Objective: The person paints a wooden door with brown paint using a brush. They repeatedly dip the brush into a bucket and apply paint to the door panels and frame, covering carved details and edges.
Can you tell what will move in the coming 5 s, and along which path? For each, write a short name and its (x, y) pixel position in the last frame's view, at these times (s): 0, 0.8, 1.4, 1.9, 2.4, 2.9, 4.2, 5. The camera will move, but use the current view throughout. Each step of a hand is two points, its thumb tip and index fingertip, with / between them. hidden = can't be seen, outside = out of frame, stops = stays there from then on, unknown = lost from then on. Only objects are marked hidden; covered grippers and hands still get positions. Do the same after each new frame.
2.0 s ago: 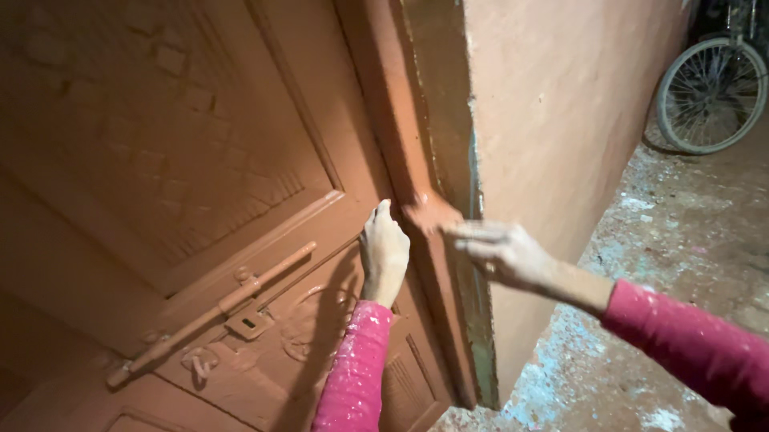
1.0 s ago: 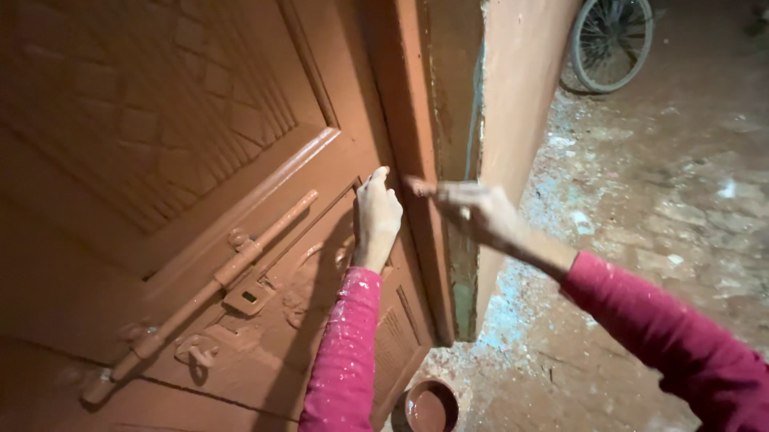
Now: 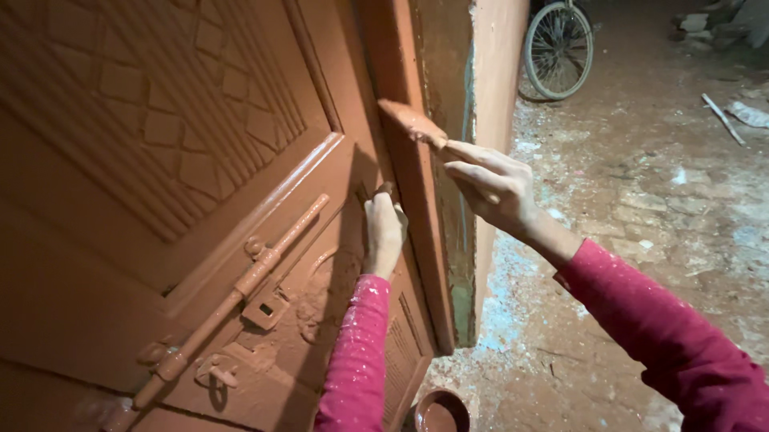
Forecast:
flat paintbrush with wooden handle: (428, 133) (443, 141) (445, 201) (455, 260) (447, 206) (442, 235) (438, 242) (426, 137)
left hand: (386, 195)/(396, 209) (397, 211)/(390, 197) (392, 231)/(385, 217) (402, 248)/(394, 236) (409, 252)/(398, 239) (401, 254)/(393, 240) (401, 234)/(396, 221) (378, 156)/(371, 135)
right hand: (455, 177)/(453, 168) (478, 178)/(472, 171) (476, 225)/(465, 219) (480, 278)/(468, 274) (475, 237)/(473, 233) (465, 259)/(458, 252) (449, 261)/(441, 254) (445, 168)/(433, 161)

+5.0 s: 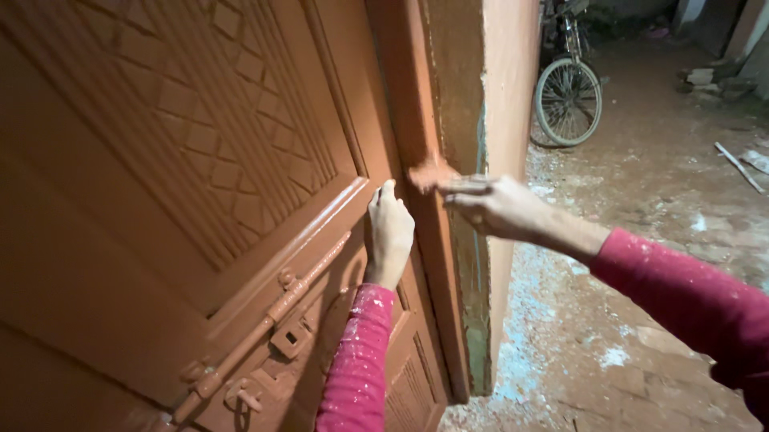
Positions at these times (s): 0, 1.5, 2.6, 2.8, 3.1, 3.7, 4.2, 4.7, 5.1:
flat paintbrush with wooden handle: (443, 181) outside (428, 68) outside outside outside (413, 61) (432, 74) outside
left hand: (397, 197)/(391, 178) (372, 89)/(363, 67) (362, 100)/(356, 82) (356, 92)/(350, 76) (357, 94)/(352, 80) (366, 88)/(361, 72) (363, 96)/(358, 76) (364, 93)/(358, 73) (374, 94)/(382, 107)
right hand: (461, 210)/(449, 204) (461, 35)/(450, 24) (440, 62)/(429, 67) outside outside outside (425, 55)/(399, 66) (448, 97)/(443, 103) (463, 16)/(449, 4)

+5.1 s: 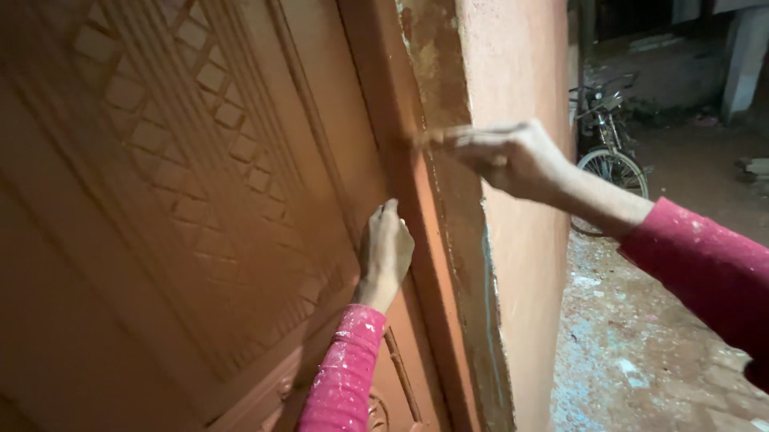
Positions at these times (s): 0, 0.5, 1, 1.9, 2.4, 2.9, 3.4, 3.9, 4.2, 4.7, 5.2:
flat paintbrush with wooden handle: (442, 142) (454, 225) (448, 133) (453, 183) (461, 239) (461, 283) (446, 160) (466, 340) outside outside outside
left hand: (390, 212)/(399, 220) (396, 230)/(390, 212) (402, 239)/(394, 225) (397, 239)/(386, 220) (401, 244)/(391, 226) (397, 256)/(390, 237) (397, 271)/(389, 250) (414, 344)/(407, 326) outside outside outside
right hand: (461, 162)/(448, 154) (488, 236)/(476, 228) (475, 164)/(468, 154) (476, 199)/(464, 192) (484, 250)/(468, 241) (497, 315)/(479, 310) (480, 207)/(468, 202) (499, 363)/(487, 355) outside outside outside

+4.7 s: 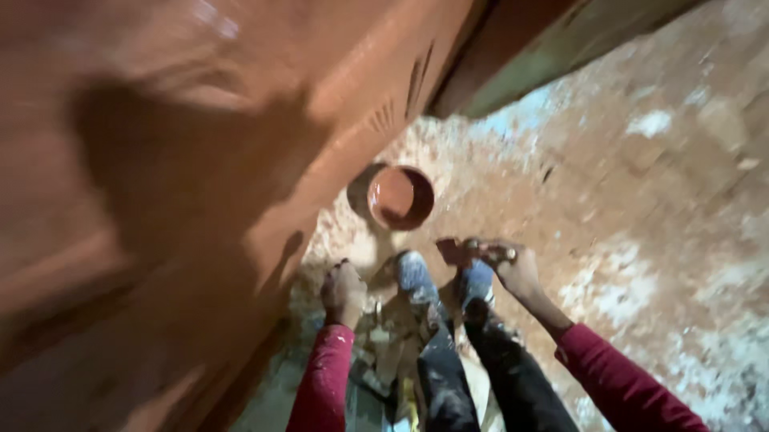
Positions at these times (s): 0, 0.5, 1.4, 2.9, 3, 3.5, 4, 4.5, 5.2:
flat paintbrush with wooden handle: (467, 251) (414, 217) (412, 208) hidden hidden hidden hidden hidden hidden
left hand: (356, 275)/(356, 272) (383, 248)/(372, 237) (379, 252)/(366, 237) (183, 227)/(146, 202) (163, 244)/(110, 213) unknown
right hand: (472, 245)/(471, 233) (415, 215)/(414, 208) (422, 212)/(419, 202) unknown

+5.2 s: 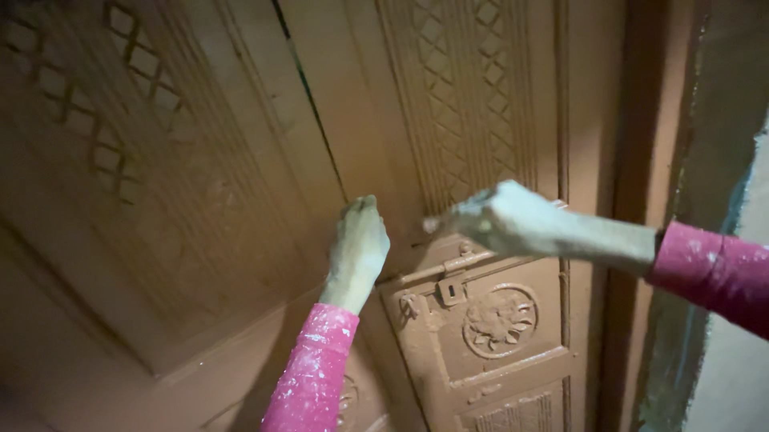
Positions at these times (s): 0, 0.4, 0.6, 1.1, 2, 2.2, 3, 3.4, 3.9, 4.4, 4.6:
flat paintbrush with wooden handle: (442, 223) (440, 103) (468, 215) (484, 90) (515, 102) (526, 142) (563, 85) (569, 143) (555, 156) (550, 146) (555, 139)
left hand: (376, 218)/(372, 201) (393, 203)/(386, 183) (398, 205)/(392, 192) (422, 203)/(416, 185) (445, 217)/(445, 195) (451, 204)/(449, 183) (461, 196)/(455, 174) (461, 185)/(457, 166) (449, 193)/(446, 172) stops
right hand: (470, 231)/(444, 224) (482, 135)/(453, 132) (496, 237)/(470, 229) (519, 131)/(504, 123) (560, 129)/(542, 123) (554, 189)/(538, 174) (592, 97)/(578, 89) (589, 145)/(571, 133) (578, 154)/(562, 142) (567, 157)/(557, 144) (587, 151)/(576, 137)

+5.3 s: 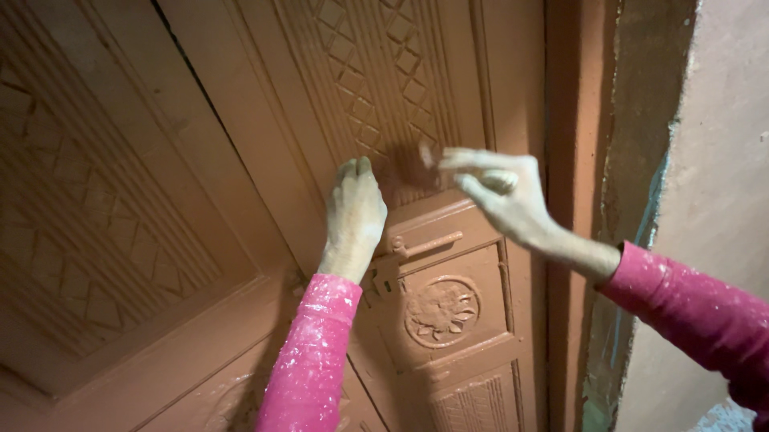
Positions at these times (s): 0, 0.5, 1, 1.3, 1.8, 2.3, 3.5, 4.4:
flat paintbrush with wooden handle: (437, 168) (450, 195) (462, 191) (470, 209) (467, 229) (457, 234) (451, 236) (456, 219)
left hand: (370, 184)/(362, 160) (383, 181)/(376, 159) (382, 187)/(379, 168) (386, 188)/(382, 172) (402, 214)/(396, 202) (380, 219)/(374, 208) (394, 225)/(384, 210) (392, 221)/(385, 208)
right hand: (463, 177)/(446, 163) (472, 212)/(461, 196) (483, 215)/(470, 199) (496, 233)/(483, 216) (492, 243)/(481, 228) (479, 259)/(468, 243) (473, 262)/(461, 248) (483, 245)/(473, 230)

